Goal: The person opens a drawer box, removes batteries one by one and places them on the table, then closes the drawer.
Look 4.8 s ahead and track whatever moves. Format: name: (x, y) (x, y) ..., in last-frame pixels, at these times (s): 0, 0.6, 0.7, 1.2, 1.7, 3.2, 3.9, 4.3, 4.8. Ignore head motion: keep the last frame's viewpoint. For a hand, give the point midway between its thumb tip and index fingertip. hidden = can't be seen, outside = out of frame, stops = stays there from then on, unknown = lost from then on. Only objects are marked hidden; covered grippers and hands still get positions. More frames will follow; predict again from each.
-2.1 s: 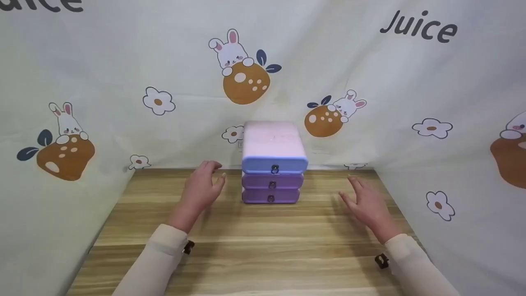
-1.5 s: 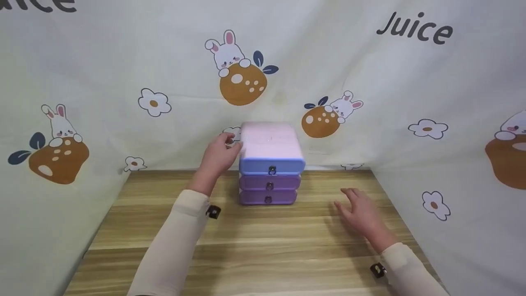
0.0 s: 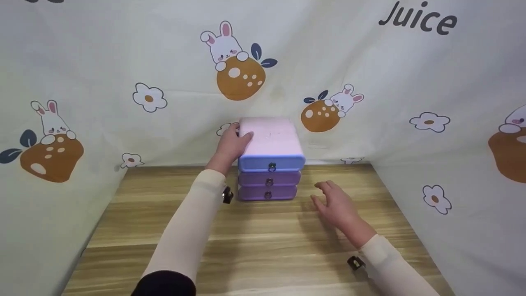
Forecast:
blue plastic drawer: (271, 164) (271, 164) (271, 164) (271, 164) (272, 164) (273, 171) (274, 174) stops
right hand: (310, 194) (272, 185) (270, 184) (266, 182) (267, 181) (269, 195) (272, 203) (273, 205) (274, 207)

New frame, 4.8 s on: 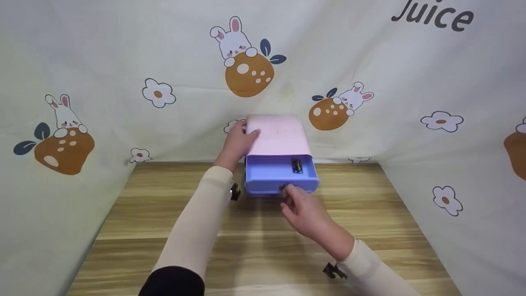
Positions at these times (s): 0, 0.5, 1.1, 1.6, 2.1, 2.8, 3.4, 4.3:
right hand: (281, 205) (281, 207) (281, 212) (282, 214) (282, 219) (283, 222) (283, 225) (290, 194)

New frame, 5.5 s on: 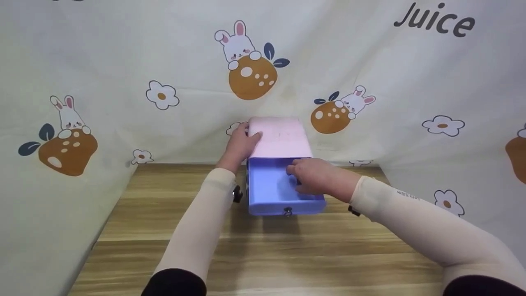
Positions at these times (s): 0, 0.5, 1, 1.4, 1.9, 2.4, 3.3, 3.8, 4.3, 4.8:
black battery: hidden hidden hidden hidden (299, 183) (302, 177) (318, 162) (325, 159) stops
right hand: (291, 185) (292, 183) (294, 185) (295, 187) (292, 189) (296, 183) (310, 170) (319, 166) stops

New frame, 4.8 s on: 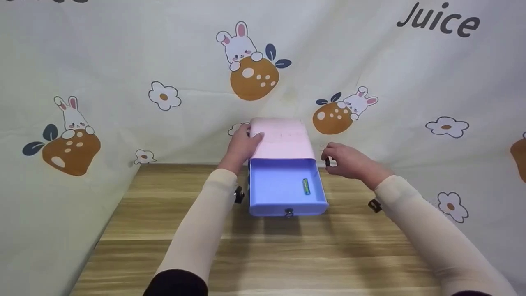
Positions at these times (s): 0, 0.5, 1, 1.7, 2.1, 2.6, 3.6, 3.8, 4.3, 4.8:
black battery: (327, 162) (328, 165) (326, 168) (322, 175) (322, 177) (322, 179) hidden hidden (322, 183) (322, 183)
right hand: (321, 168) (322, 171) (321, 173) (317, 181) (316, 182) (317, 183) (313, 180) (316, 181) (324, 171) (321, 160)

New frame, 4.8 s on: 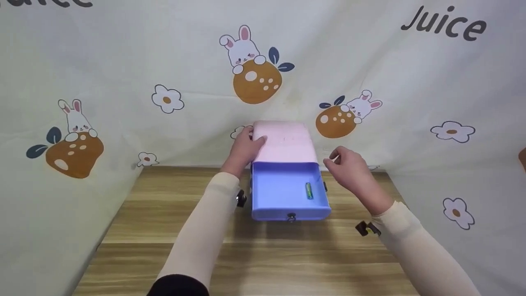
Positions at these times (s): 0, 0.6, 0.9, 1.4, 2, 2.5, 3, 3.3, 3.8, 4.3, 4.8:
green battery: (309, 191) (309, 191) hidden hidden hidden hidden (300, 181) (301, 174) (313, 166) (325, 164) (333, 162)
right hand: (324, 164) (299, 181) (298, 189) (301, 188) (303, 186) (302, 187) (298, 188) (297, 183) (308, 174) (320, 169) (328, 166)

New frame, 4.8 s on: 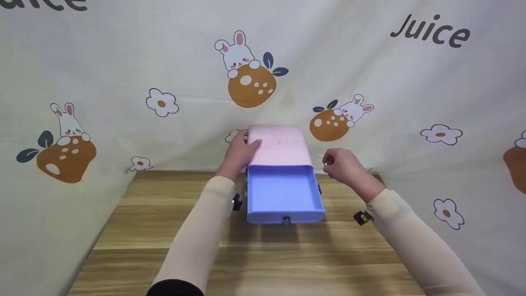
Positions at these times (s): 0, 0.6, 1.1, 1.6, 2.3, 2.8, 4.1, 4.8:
green battery: (327, 165) (333, 167) (331, 168) (330, 172) (329, 179) (326, 183) (323, 187) (322, 188)
right hand: (322, 168) (327, 169) (326, 169) (326, 173) (324, 178) (322, 180) (319, 186) (318, 187)

